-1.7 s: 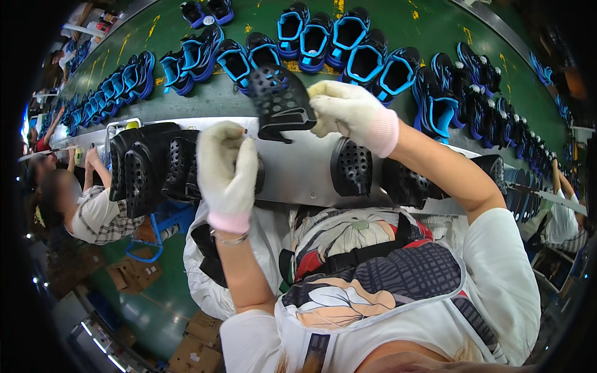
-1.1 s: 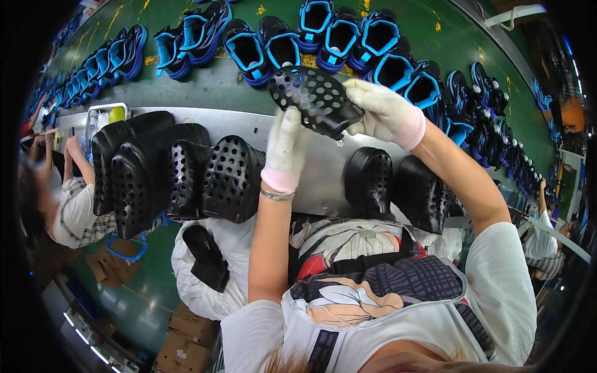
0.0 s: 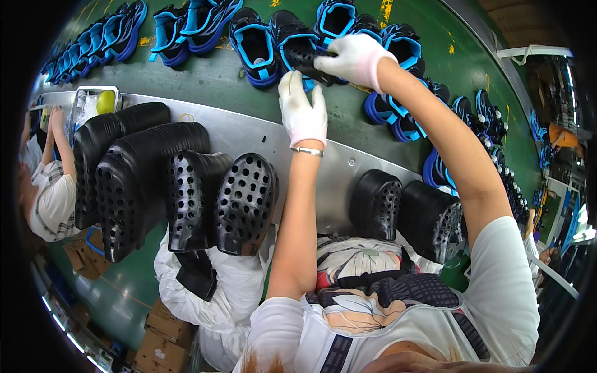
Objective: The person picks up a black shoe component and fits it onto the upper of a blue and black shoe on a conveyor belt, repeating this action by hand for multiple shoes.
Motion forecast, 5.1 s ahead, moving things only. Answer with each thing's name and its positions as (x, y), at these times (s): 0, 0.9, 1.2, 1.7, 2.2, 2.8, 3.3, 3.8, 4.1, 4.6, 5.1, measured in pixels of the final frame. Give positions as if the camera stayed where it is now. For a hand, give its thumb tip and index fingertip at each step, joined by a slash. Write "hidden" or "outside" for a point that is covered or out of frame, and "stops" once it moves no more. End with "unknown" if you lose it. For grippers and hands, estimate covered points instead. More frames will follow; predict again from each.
black and blue sneaker: (297, 48) (284, 39) (291, 22) (282, 39) stops
black and blue sneaker: (334, 21) (334, 21) (334, 21) (326, 35) (365, 81) (355, 85) (365, 92) stops
black and blue sneaker: (364, 33) (364, 33) (364, 33) (357, 67) (391, 103) stops
black and blue sneaker: (401, 47) (401, 47) (390, 46) (385, 58) (410, 90) (408, 93) (394, 81) stops
left hand: (315, 84)/(300, 74) (301, 73)/(291, 76) (307, 28)/(292, 17) (335, 71)/(320, 67) (363, 78)/(354, 60) (350, 55)/(337, 51) (340, 147)/(336, 129) (356, 131)/(345, 107) (335, 167)/(332, 149) (344, 175)/(343, 160) (445, 160)/(443, 149)
right hand: (319, 64)/(336, 64) (277, 42)/(284, 41) (373, 65)/(377, 63) (373, 95)/(377, 91) (404, 124)/(407, 108) (398, 121)/(400, 103) (416, 133)/(417, 116) (381, 239)/(383, 213) (454, 215)/(459, 202) (441, 237)/(451, 220) (449, 231)/(463, 199)

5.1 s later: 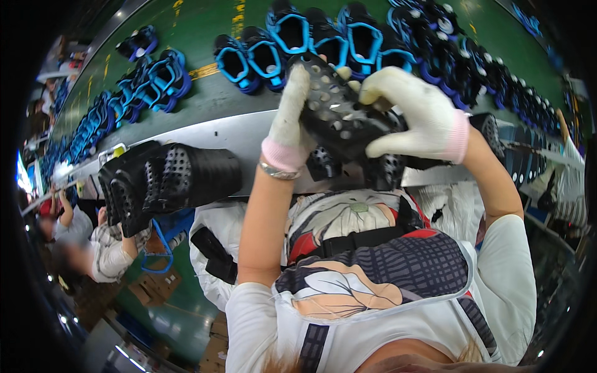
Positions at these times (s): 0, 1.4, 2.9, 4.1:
black perforated shoe insert: hidden hidden (424, 132) (270, 93)
black and blue sneaker: (236, 63) (228, 61) (182, 79) (182, 79)
left hand: (288, 68)/(317, 59) (262, 79)/(260, 82) (264, 102)/(259, 96) (245, 83)/(275, 71)
right hand: (377, 141)/(372, 95) (234, 70)/(242, 63) (453, 160)/(455, 147) (295, 113)/(303, 88)

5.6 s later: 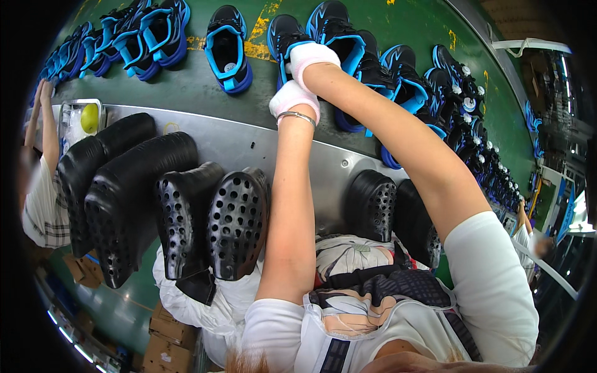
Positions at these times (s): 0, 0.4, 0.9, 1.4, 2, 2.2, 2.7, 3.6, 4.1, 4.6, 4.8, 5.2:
black perforated shoe insert: hidden hidden (376, 206) (376, 206) (373, 198) (361, 190) (364, 203) (316, 83) hidden hidden hidden hidden
black and blue sneaker: (287, 51) (285, 44) (241, 42) stops
black and blue sneaker: (338, 39) (338, 39) (317, 39) (324, 57) (325, 82) (325, 82) (325, 82) (289, 50) (284, 46) (277, 53) (274, 49) (269, 42)
black and blue sneaker: (368, 75) (368, 75) (353, 73) (357, 82) (332, 80) stops
left hand: (307, 94)/(302, 95) (302, 88)/(292, 89) (342, 86)/(325, 70) (343, 38)/(322, 51) (330, 110)/(321, 89) (333, 140)/(324, 122) (335, 172)/(330, 160) (304, 100)/(292, 86) (306, 97)/(299, 94) (312, 92)/(297, 91) (300, 89)/(287, 89) (285, 83)/(270, 62)
right hand: (292, 67)/(296, 63) (285, 59)/(290, 56) (341, 119)/(348, 104) (356, 124)/(362, 119) (390, 232)/(393, 206) (373, 234)/(371, 207) (390, 235)/(392, 214) (340, 102)/(356, 100) (297, 68)/(297, 64) (283, 59)/(283, 56) (272, 58)/(278, 54) (452, 172)/(451, 159)

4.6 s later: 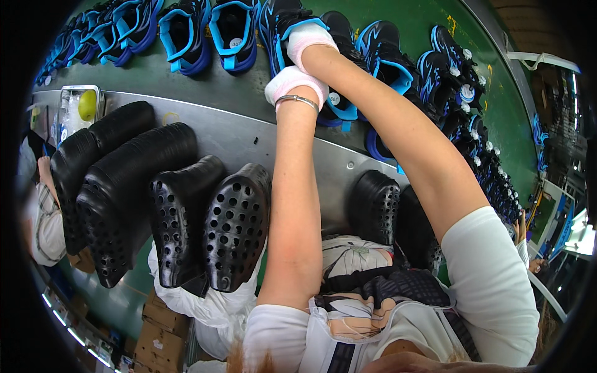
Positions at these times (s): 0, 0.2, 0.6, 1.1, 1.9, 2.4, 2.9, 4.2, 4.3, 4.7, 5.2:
black perforated shoe insert: (441, 234) (441, 234) (441, 234) (432, 225) (386, 184) (325, 106) (327, 60) hidden hidden hidden hidden
black and blue sneaker: (285, 37) (283, 33) (285, 28) (252, 27) stops
black and blue sneaker: (340, 70) (340, 70) (340, 70) (340, 70) (340, 70) (340, 70) (311, 39) (302, 15) (302, 12) (306, 22) (306, 22)
black and blue sneaker: (387, 61) (387, 61) (387, 61) (387, 61) (387, 61) (387, 61) (387, 61) (387, 61) (387, 61) (334, 34) (338, 36)
black and blue sneaker: (389, 98) (389, 98) (389, 98) (389, 98) (389, 98) (389, 98) (389, 98) (389, 98) (389, 98) (371, 86) (381, 80)
left hand: (320, 81)/(304, 79) (308, 77)/(293, 76) (293, 70)/(277, 47) (350, 151)/(342, 129) (393, 187)/(398, 165) (314, 96)/(325, 93) (323, 87)/(290, 67) (303, 59)/(291, 57) (298, 61)/(285, 59) (344, 87)/(324, 74) (359, 80)/(340, 83)
right hand: (291, 44)/(291, 41) (280, 43)/(286, 38) (463, 179)/(462, 165) (416, 263)/(435, 245) (406, 232)/(417, 188) (336, 151)/(356, 144) (332, 61)/(359, 61) (288, 30)/(291, 26) (290, 31)/(297, 34) (365, 136)/(361, 118) (457, 62)/(452, 51)

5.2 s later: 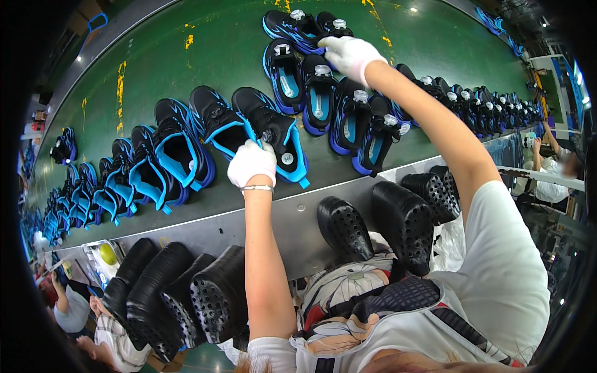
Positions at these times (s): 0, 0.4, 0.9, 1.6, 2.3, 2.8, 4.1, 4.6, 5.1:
black perforated shoe insert: (417, 235) (417, 235) (417, 235) (417, 235) (395, 237) (394, 243) (304, 250) (244, 221) (224, 149)
black and blue sneaker: (222, 123) (218, 126) (203, 130) (230, 119) (218, 135) stops
black and blue sneaker: (272, 132) (269, 138) (255, 142) (281, 119) (258, 140) stops
black sneaker with white dial: (284, 76) (284, 76) (271, 69) (309, 75) hidden hidden hidden (273, 71) (273, 71)
left hand: (263, 142)/(254, 152) (258, 144)/(250, 154) (228, 145)/(224, 152) (271, 130)/(253, 148) (309, 233)/(304, 224) (338, 246)/(340, 232) (269, 277)/(250, 223) (221, 206)/(237, 195) (248, 171)/(236, 163)
right hand: (330, 52)/(322, 43) (316, 41)/(315, 42) (291, 120)/(288, 115) (305, 102)/(306, 94) (405, 257)/(407, 234) (389, 239)/(389, 221) (333, 227)/(308, 229) (270, 238)/(285, 208) (238, 149)/(258, 132)

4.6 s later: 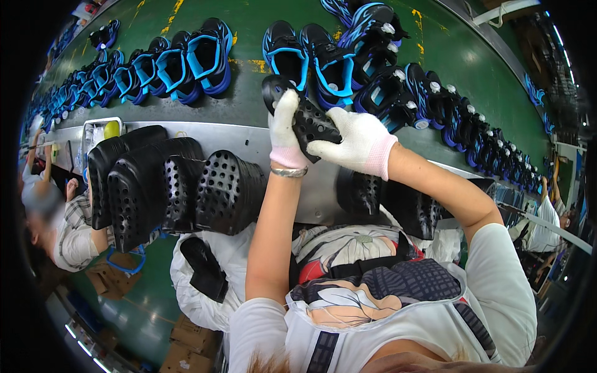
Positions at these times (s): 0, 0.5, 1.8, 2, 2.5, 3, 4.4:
black perforated shoe insert: (300, 117) (302, 66) hidden hidden hidden hidden hidden
black perforated shoe insert: hidden (433, 199) (433, 199) (433, 199) (436, 207) (359, 158) hidden
black and blue sneaker: (285, 54) (282, 57) (255, 61) (242, 67) stops
black and blue sneaker: (329, 65) (329, 65) (329, 65) (329, 65) (329, 65) (329, 65) (286, 55)
left hand: (293, 87)/(307, 89) (302, 96)/(295, 84) (270, 81)/(259, 78) (306, 107)/(298, 97) (349, 158)/(345, 146) (339, 138)/(360, 129) (316, 91)/(309, 90)
right hand: (314, 148)/(334, 131) (310, 69)/(330, 66) (390, 116)/(387, 109) (447, 192)/(447, 183) (427, 239)/(440, 212) (390, 200)/(385, 155) (287, 65)/(293, 63)

